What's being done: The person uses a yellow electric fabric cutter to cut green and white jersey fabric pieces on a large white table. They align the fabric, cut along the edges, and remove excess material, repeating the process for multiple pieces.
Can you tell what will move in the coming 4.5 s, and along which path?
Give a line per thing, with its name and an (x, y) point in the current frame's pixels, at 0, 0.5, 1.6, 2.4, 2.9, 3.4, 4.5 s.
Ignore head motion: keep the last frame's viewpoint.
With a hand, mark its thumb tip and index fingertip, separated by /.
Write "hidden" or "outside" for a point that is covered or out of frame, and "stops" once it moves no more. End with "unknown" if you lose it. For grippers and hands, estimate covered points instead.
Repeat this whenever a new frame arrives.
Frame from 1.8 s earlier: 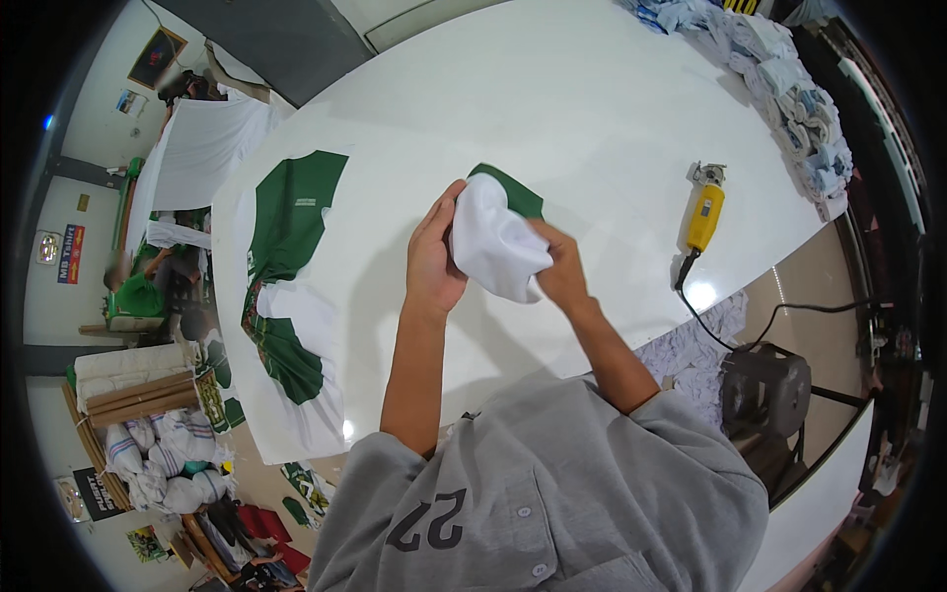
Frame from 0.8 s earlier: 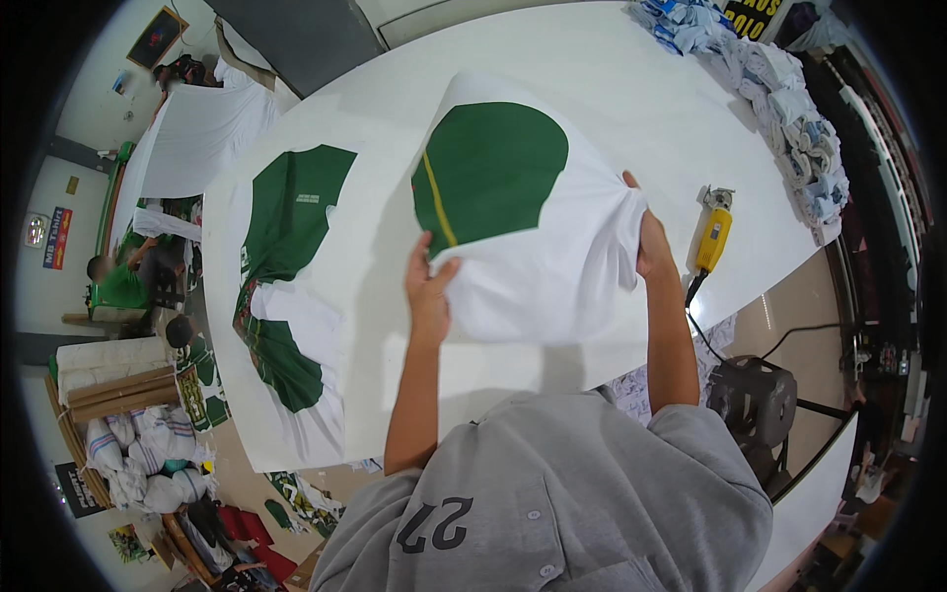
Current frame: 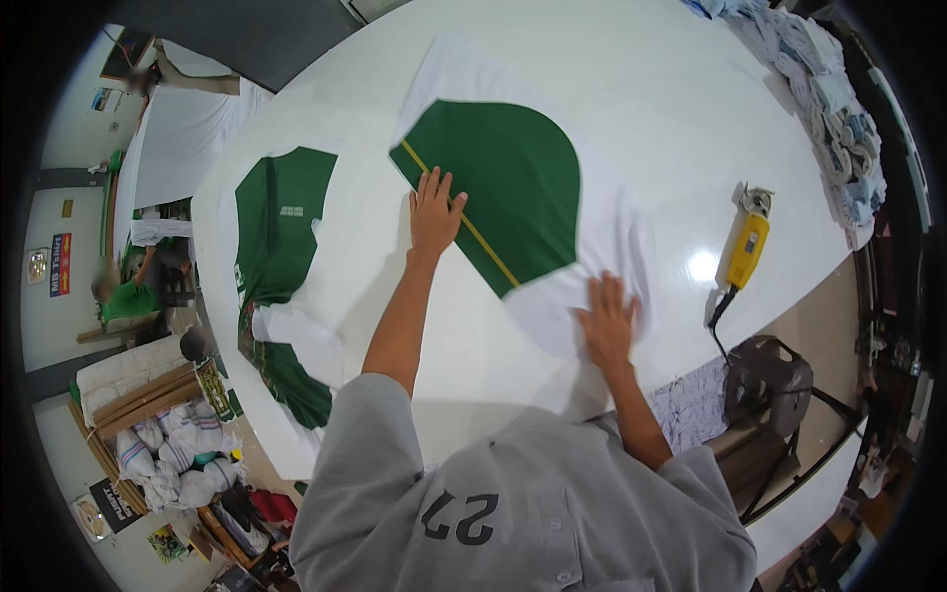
green sleeve panel with yellow stripe: (500, 186) (592, 237) (553, 222) (547, 292) stops
yellow electric fabric cutter: (747, 246) (747, 246) (747, 246) (741, 266) (681, 389) (681, 364) (675, 343)
left hand: (461, 195)/(447, 174) (492, 190)/(481, 155) (420, 272)/(390, 257) (403, 370)/(376, 362) (410, 364)/(384, 357) (405, 364)/(377, 360) (405, 368)/(377, 363)
right hand: (586, 310)/(603, 279) (663, 281)/(685, 264) (657, 199)/(664, 176) (739, 247)/(731, 247) (673, 400)/(703, 355) (682, 384)/(697, 335) (675, 366)/(693, 315)

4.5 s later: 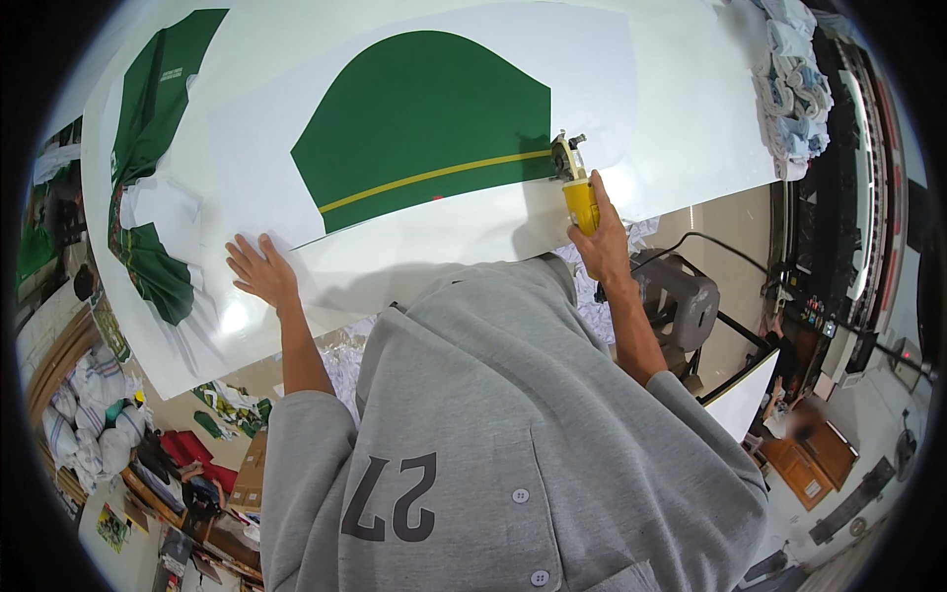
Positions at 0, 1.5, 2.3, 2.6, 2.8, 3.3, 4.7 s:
green sleeve panel with yellow stripe: (426, 126) (424, 122) (419, 120) (417, 121) (417, 123) (410, 127) (404, 136)
yellow electric fabric cutter: (577, 192) (601, 111) (580, 92) (561, 78) (549, 64) (503, 32) (363, 35)
left hand: (265, 236)/(237, 235) (457, 206)/(446, 174) (461, 207)/(456, 177) (463, 207)/(457, 179) (466, 207)/(459, 180) (471, 210)/(464, 180) (490, 204)/(474, 178)
right hand: (576, 227)/(599, 171) (619, 147)/(608, 93) (607, 124)/(582, 72) (591, 108)/(563, 56) (579, 94)/(547, 44) (541, 56)/(499, 14) (418, 16)/(350, 33)

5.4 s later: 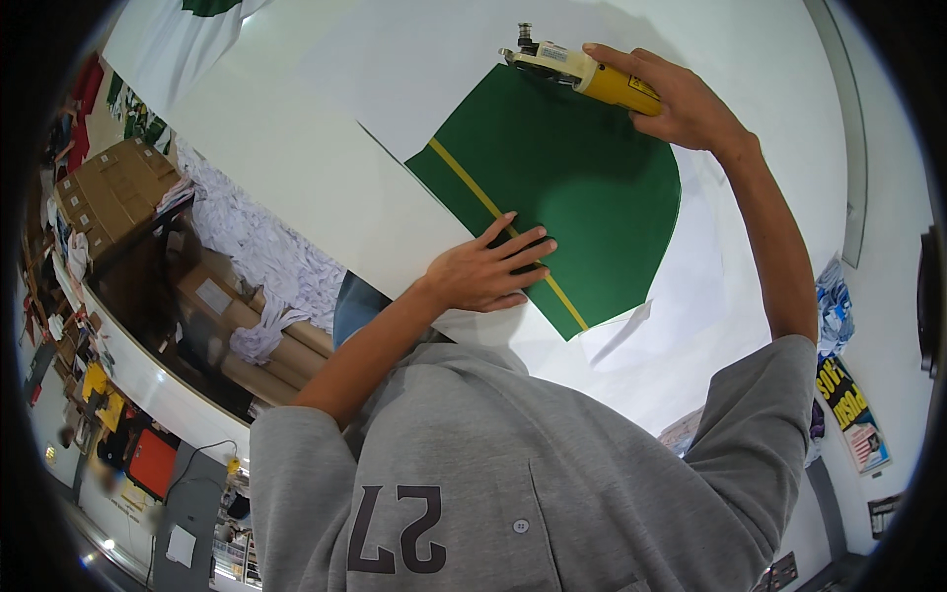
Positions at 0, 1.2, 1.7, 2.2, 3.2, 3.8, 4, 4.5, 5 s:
green sleeve panel with yellow stripe: (550, 185) (586, 224) (565, 197) stops
yellow electric fabric cutter: (595, 78) (399, 88) (424, 279) (350, 225) (387, 199) (436, 135) (476, 75) (572, 321) (604, 397)
white fabric offcut: hidden hidden (456, 31) (461, 18) (461, 16) (463, 16) (467, 13) (574, 84) (473, 186)
left hand: (528, 302)/(538, 271) (475, 261)/(495, 245) (369, 127)/(397, 114) (370, 137)/(401, 129) (370, 142)/(402, 136) (371, 148)/(403, 138) (373, 150)/(407, 129) (449, 0)/outside (195, 299)/(192, 295)
right hand: (648, 115)/(584, 50) (471, 149)/(433, 37) (402, 310)/(466, 275) (318, 251)/(386, 233) (351, 224)/(429, 216) (399, 178)/(489, 160) (457, 122)/(553, 108) (558, 280)/(626, 277) (611, 379)/(623, 384)

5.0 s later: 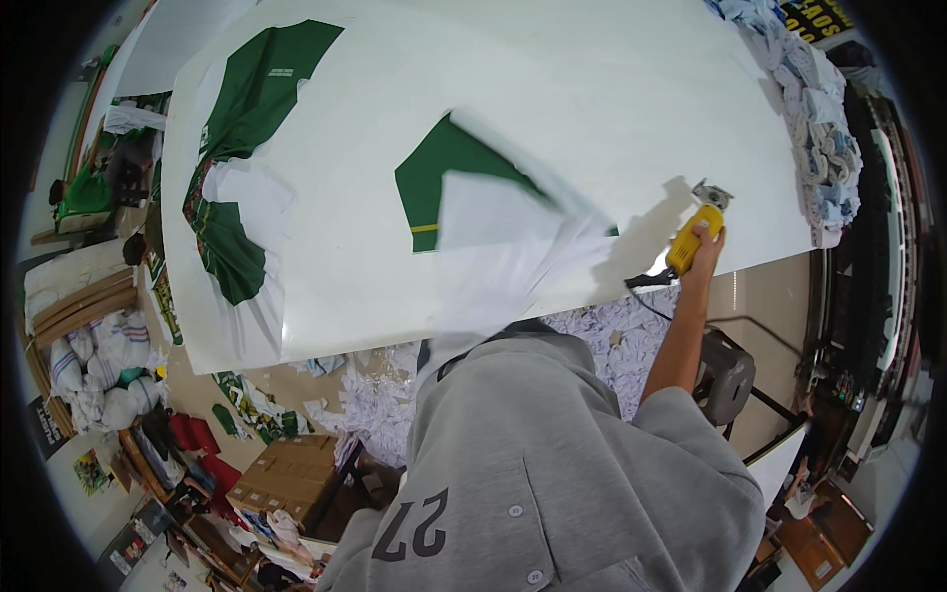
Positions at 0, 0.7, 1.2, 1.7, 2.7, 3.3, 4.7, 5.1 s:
green sleeve panel with yellow stripe: (451, 166) (467, 205) (258, 384) (167, 453) hidden hidden hidden hidden
yellow electric fabric cutter: (694, 235) (729, 199) hidden hidden (721, 199) stops
green printed jersey body panel: (244, 123) (244, 123) (244, 123) (254, 154) (280, 159) (296, 152) (325, 189) (438, 214)
left hand: (398, 480)/(394, 480) (463, 216)/(457, 220) (305, 400)/(313, 401) (207, 401)/(210, 409) (392, 326)/(384, 320) (330, 304)/(328, 310) (388, 279)/(426, 269) (332, 318)/(337, 309)
right hand: (695, 225)/(717, 222) (730, 191)/(752, 192) (519, 128)/(521, 95) (344, 209)/(330, 184) (485, 252)/(491, 254) (471, 222)/(475, 225) (436, 81)/(425, 82) (634, 173)/(604, 157)

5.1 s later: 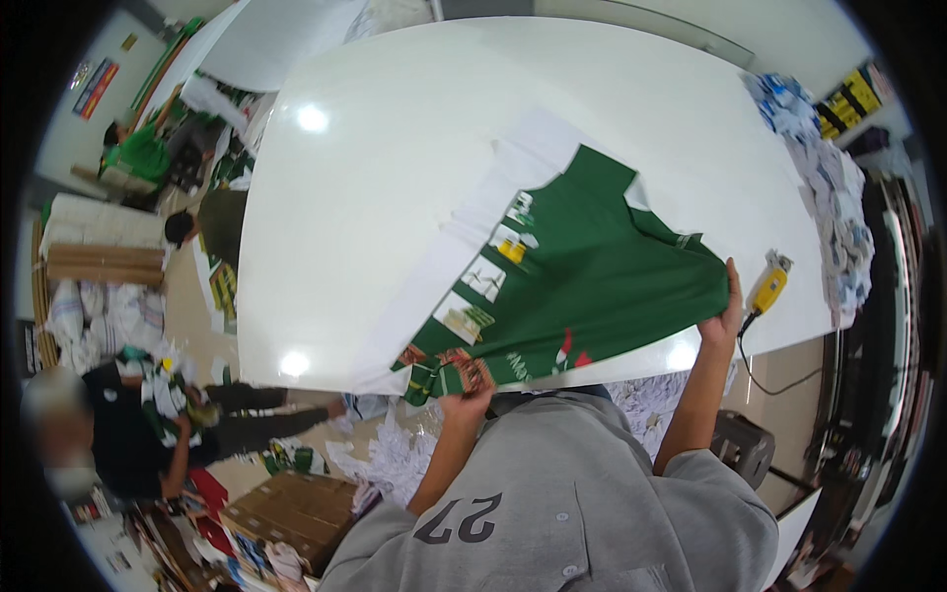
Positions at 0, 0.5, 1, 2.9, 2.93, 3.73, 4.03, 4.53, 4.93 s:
yellow electric fabric cutter: (769, 287) (769, 287) (769, 287) (769, 287) (769, 287) (767, 283) (758, 284) (782, 322) (757, 346)
green printed jersey body panel: (570, 281) (601, 249) (691, 94) (599, 206) (600, 199) (575, 217) stops
left hand: (443, 362)/(452, 354) (353, 233)/(366, 229) (213, 116)/(232, 92) (430, 210)/(403, 198) (425, 215)/(398, 204) (411, 278)/(381, 267) (577, 277)/(557, 250) (699, 302)/(703, 287) (708, 302)/(708, 295)
right hand: (731, 265)/(712, 252) (767, 201)/(758, 187) (877, 222)/(872, 200) (722, 236)/(739, 235) (722, 239)/(740, 238) (744, 287)/(766, 288) (746, 276)/(757, 289) (773, 323)/(763, 315) (735, 368)/(752, 345)

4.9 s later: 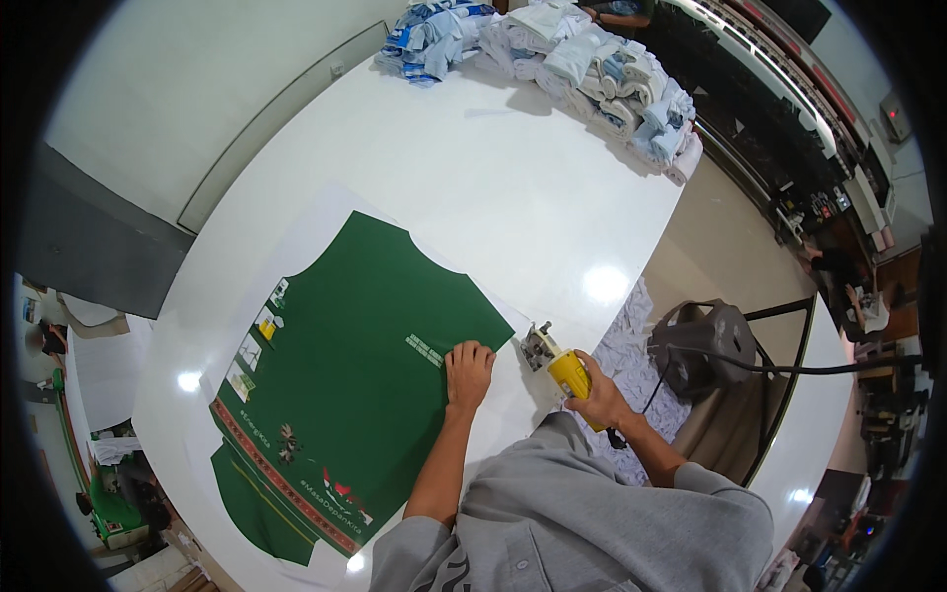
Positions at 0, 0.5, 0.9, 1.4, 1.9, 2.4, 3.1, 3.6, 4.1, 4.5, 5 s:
yellow electric fabric cutter: (567, 371) (551, 369) (548, 362) (549, 363) (541, 351) (516, 325) (459, 253) (426, 230) (396, 218) (362, 203) (324, 174)
left hand: (493, 358)/(487, 352) (493, 353)/(486, 350) (499, 361)/(497, 346) (502, 361)/(500, 345) (503, 361)/(502, 346) (505, 361)/(503, 346) (521, 350)/(512, 330) (521, 342)/(513, 323) (524, 342)/(516, 323) (527, 342)/(520, 324) (505, 307)/(493, 291)
right hand: (568, 401)/(576, 351) (567, 402)/(557, 355) (565, 393)/(554, 347) (566, 393)/(557, 346) (563, 382)/(553, 336) (541, 351)/(526, 303) (490, 275)/(464, 233) (461, 246)/(428, 212) (430, 231)/(399, 200) (391, 215)/(363, 186) (318, 173)/(312, 148)

